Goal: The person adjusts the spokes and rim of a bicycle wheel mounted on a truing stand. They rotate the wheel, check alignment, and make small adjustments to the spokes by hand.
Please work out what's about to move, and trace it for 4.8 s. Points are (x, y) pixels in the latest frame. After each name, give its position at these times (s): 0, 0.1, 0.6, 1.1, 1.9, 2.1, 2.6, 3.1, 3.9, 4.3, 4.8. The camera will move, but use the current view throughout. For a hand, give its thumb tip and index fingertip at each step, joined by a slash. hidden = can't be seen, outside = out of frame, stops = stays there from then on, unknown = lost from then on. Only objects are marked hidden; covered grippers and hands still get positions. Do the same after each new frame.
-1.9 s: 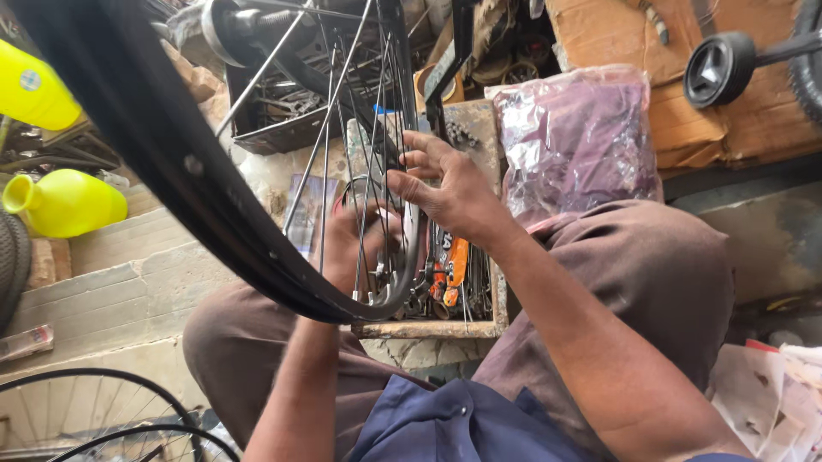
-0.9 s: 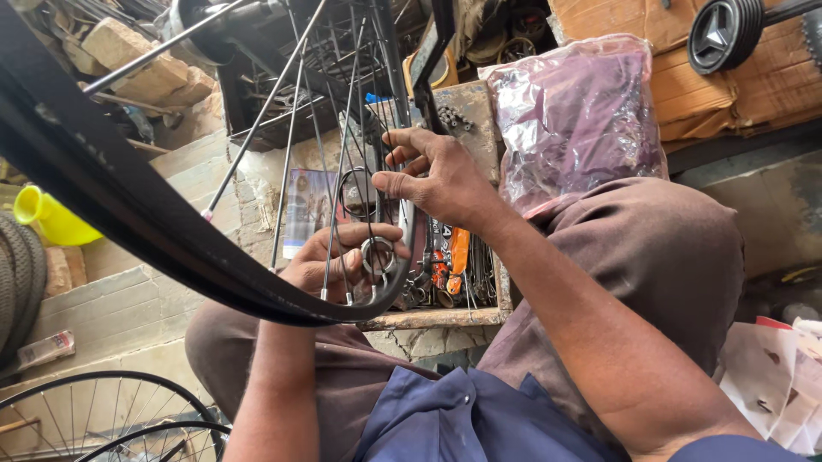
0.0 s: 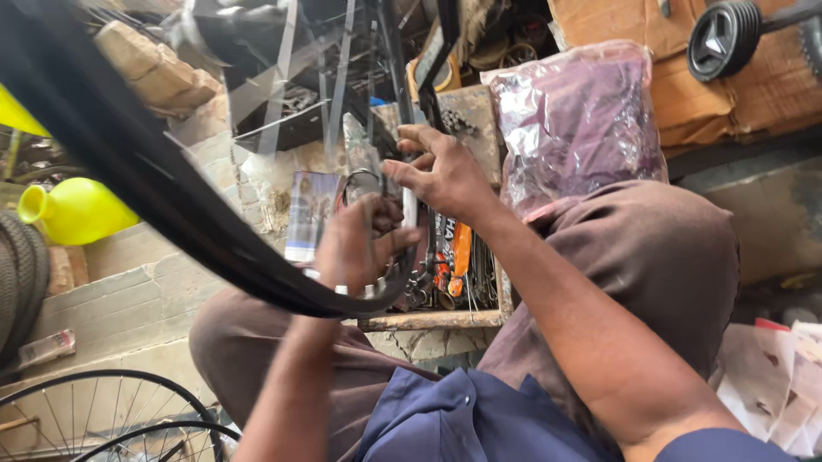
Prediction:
black spoked bicycle wheel: (244, 141) (242, 143) (256, 149) (261, 151) (240, 152) (251, 151) (244, 145) (244, 156) (260, 152) (239, 149) (251, 151)
round silver spoke wrench: (383, 225) (386, 222) (385, 212) (389, 250) (389, 237) (392, 238) (381, 251) (370, 211) (390, 246) (386, 244) (383, 242)
left hand: (411, 238)/(399, 216) (412, 230)/(400, 208) (385, 207)/(385, 201) (409, 238)/(400, 234) (385, 225)/(391, 212) (395, 237)/(394, 212) (380, 245)/(393, 232) (368, 213)/(374, 199) (389, 249)/(401, 229) (361, 218)/(384, 210) (388, 258)/(387, 214)
right hand: (381, 167)/(403, 128) (382, 168)/(404, 121) (376, 178)/(389, 164) (392, 156)/(406, 141) (394, 144)/(406, 131) (380, 166)/(406, 117) (363, 188)/(387, 114) (366, 192)/(385, 125) (369, 184)/(380, 141) (389, 149)/(381, 138) (398, 202)/(401, 206)

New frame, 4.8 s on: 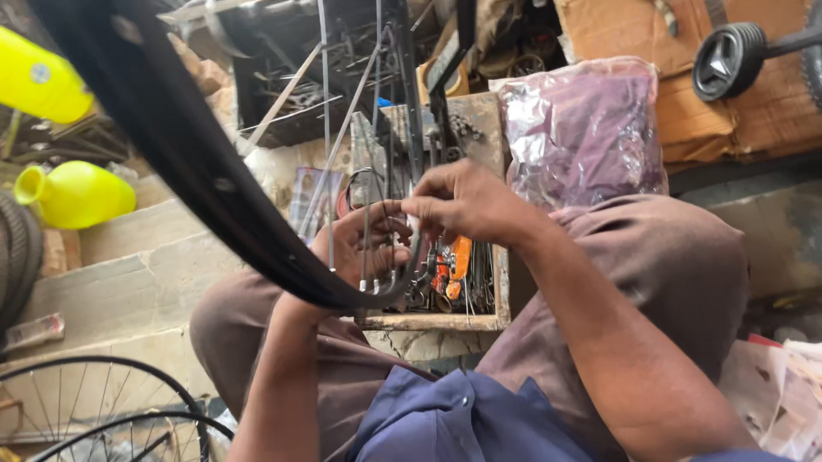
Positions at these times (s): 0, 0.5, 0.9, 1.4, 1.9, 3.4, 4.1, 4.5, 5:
black spoked bicycle wheel: (276, 141) (308, 144) (301, 153) outside stops
round silver spoke wrench: (389, 240) (429, 160) hidden hidden hidden hidden hidden hidden hidden
left hand: (394, 256)/(394, 213) (10, 274)/(110, 205) (387, 282)/(371, 253) (415, 312)/(398, 260) (416, 287)/(388, 280) (402, 290)/(394, 274) (369, 253)/(372, 248) (351, 244)/(361, 240) (358, 240)/(370, 240)
right hand: (408, 202)/(409, 206) (436, 167)/(430, 147) (442, 155)/(448, 158) (435, 168)/(443, 164) (437, 264)/(439, 245) (436, 301)/(424, 279) (420, 225)/(447, 230) (425, 201)/(449, 223) (422, 213)/(451, 238)

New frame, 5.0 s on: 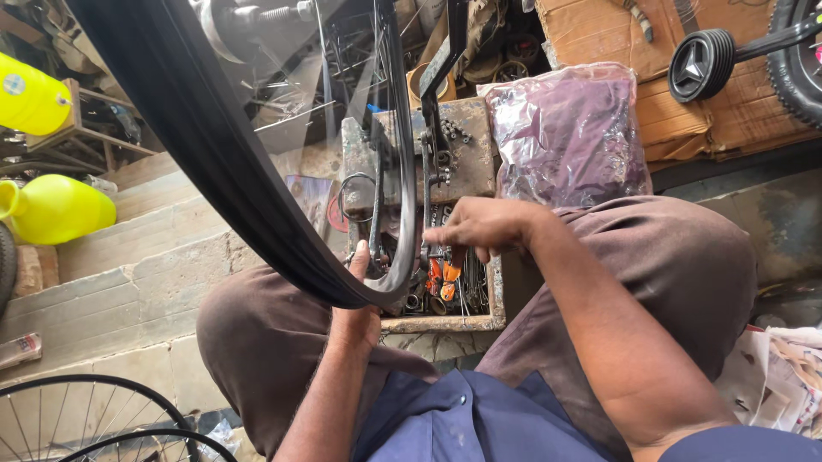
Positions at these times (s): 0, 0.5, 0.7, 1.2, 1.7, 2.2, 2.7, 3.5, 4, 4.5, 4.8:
round silver spoke wrench: hidden hidden hidden hidden (493, 82) (466, 155) (472, 147) stops
threaded clamp screw with silver knob: (229, 26) (249, 18) (258, 15) (278, 7) (284, 7) (291, 6) (296, 6) hidden hidden hidden hidden
left hand: (361, 247)/(373, 247) (255, 133)/(246, 115) outside outside outside outside outside outside outside outside outside
right hand: (426, 219)/(455, 243) (530, 43)/(523, 70) outside outside (472, 49)/(473, 64) (454, 151)/(447, 139) outside outside outside outside outside

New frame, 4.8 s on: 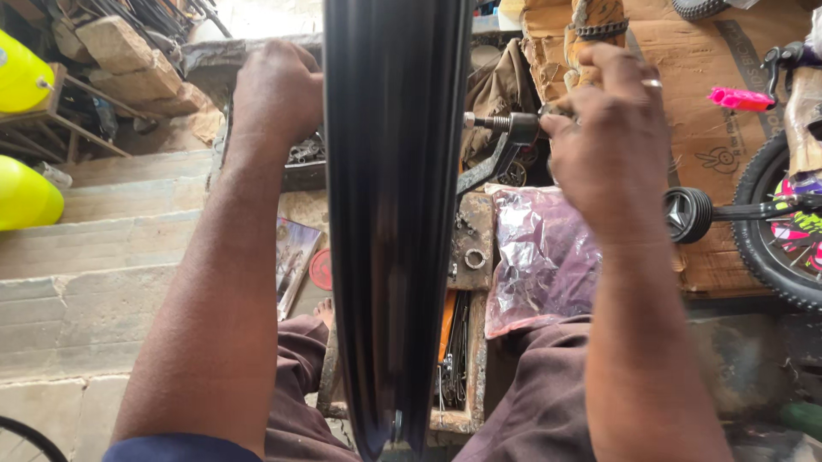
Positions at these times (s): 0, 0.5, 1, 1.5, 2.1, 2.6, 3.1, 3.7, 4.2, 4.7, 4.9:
threaded clamp screw with silver knob: (568, 126) (578, 132) (563, 134) (587, 133) (574, 138) (583, 136) (574, 130) hidden hidden (583, 123) (582, 123)
threaded clamp screw with silver knob: hidden hidden hidden hidden (329, 114) (333, 114) (337, 115) (333, 106) (338, 105) (343, 98) (348, 103)
left hand: (324, 71)/(316, 91) (313, 70)/(310, 75) (353, 78)/(339, 82) (349, 66)/(333, 72) (336, 43)/(317, 52) (337, 70)/(317, 88) (332, 58)/(314, 80) (315, 45)/(305, 75) (323, 47)/(313, 79) stops
right hand: (543, 118)/(562, 111) (557, 130)/(571, 120) (509, 142)/(527, 122) (582, 90)/(576, 112) (573, 90)/(561, 109) (583, 80)/(556, 105) (581, 82)/(555, 107) (552, 75)/(557, 91) (558, 96)/(563, 105) (577, 74)/(579, 84) (576, 73)/(577, 82)

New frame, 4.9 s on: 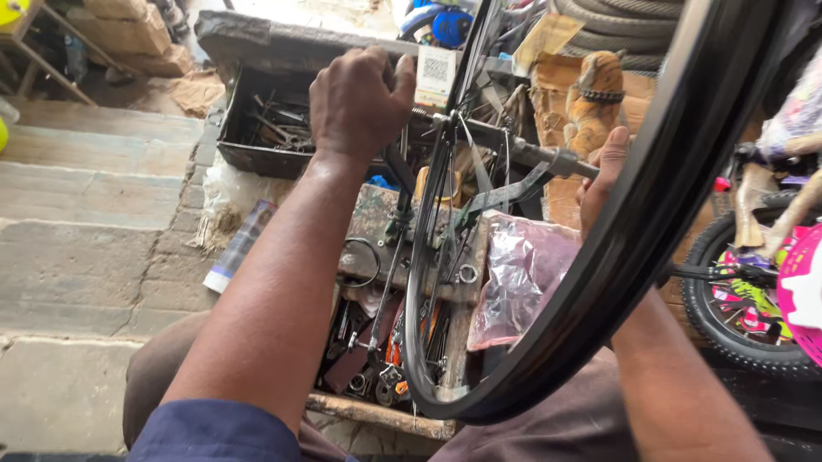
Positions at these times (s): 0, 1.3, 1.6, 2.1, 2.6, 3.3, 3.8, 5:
threaded clamp screw with silver knob: (593, 173) (594, 169) (601, 167) (594, 168) (582, 166) (592, 177) (599, 184) (597, 192)
left hand: (404, 59)/(384, 82) (405, 59)/(386, 79) (406, 51)/(387, 79) (405, 57)/(386, 85) (410, 67)/(390, 91) (402, 66)/(388, 89) (386, 83)/(370, 99) (421, 68)/(389, 80)
right hand: (605, 133)/(600, 140) (614, 129)/(612, 130) (626, 134)/(599, 159) (630, 138)/(604, 160) (618, 133)/(596, 154) (595, 147)/(585, 167) (593, 156)/(590, 174) (528, 181)/(528, 163)

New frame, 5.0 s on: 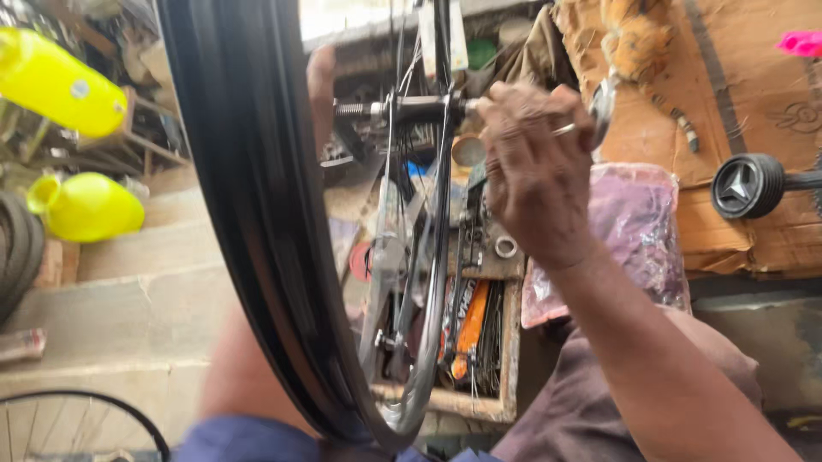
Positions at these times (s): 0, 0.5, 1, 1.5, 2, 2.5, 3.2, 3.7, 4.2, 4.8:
black spoked bicycle wheel: (308, 186) (308, 186) (308, 186) (308, 186) (365, 161) (375, 210) (379, 243) stops
threaded clamp screw with silver knob: (334, 109) (334, 111) hidden hidden hidden hidden hidden (299, 115) stops
left hand: (346, 43)/(325, 68) (343, 61)/(329, 79) (338, 81)/(330, 93) (337, 56)/(337, 68) outside (412, 109)/outside (395, 361)/(392, 349) (267, 350)/(261, 333) (191, 320)/(195, 302) outside/(272, 459)
right hand: (494, 131)/(486, 109) (473, 116)/(468, 90) (476, 115)/(470, 100) (470, 119)/(468, 93) (472, 117)/(473, 90) (473, 117)/(473, 94) (487, 129)/(485, 105) (500, 260)/(502, 237) (504, 271)/(494, 239) (498, 261)/(491, 249)

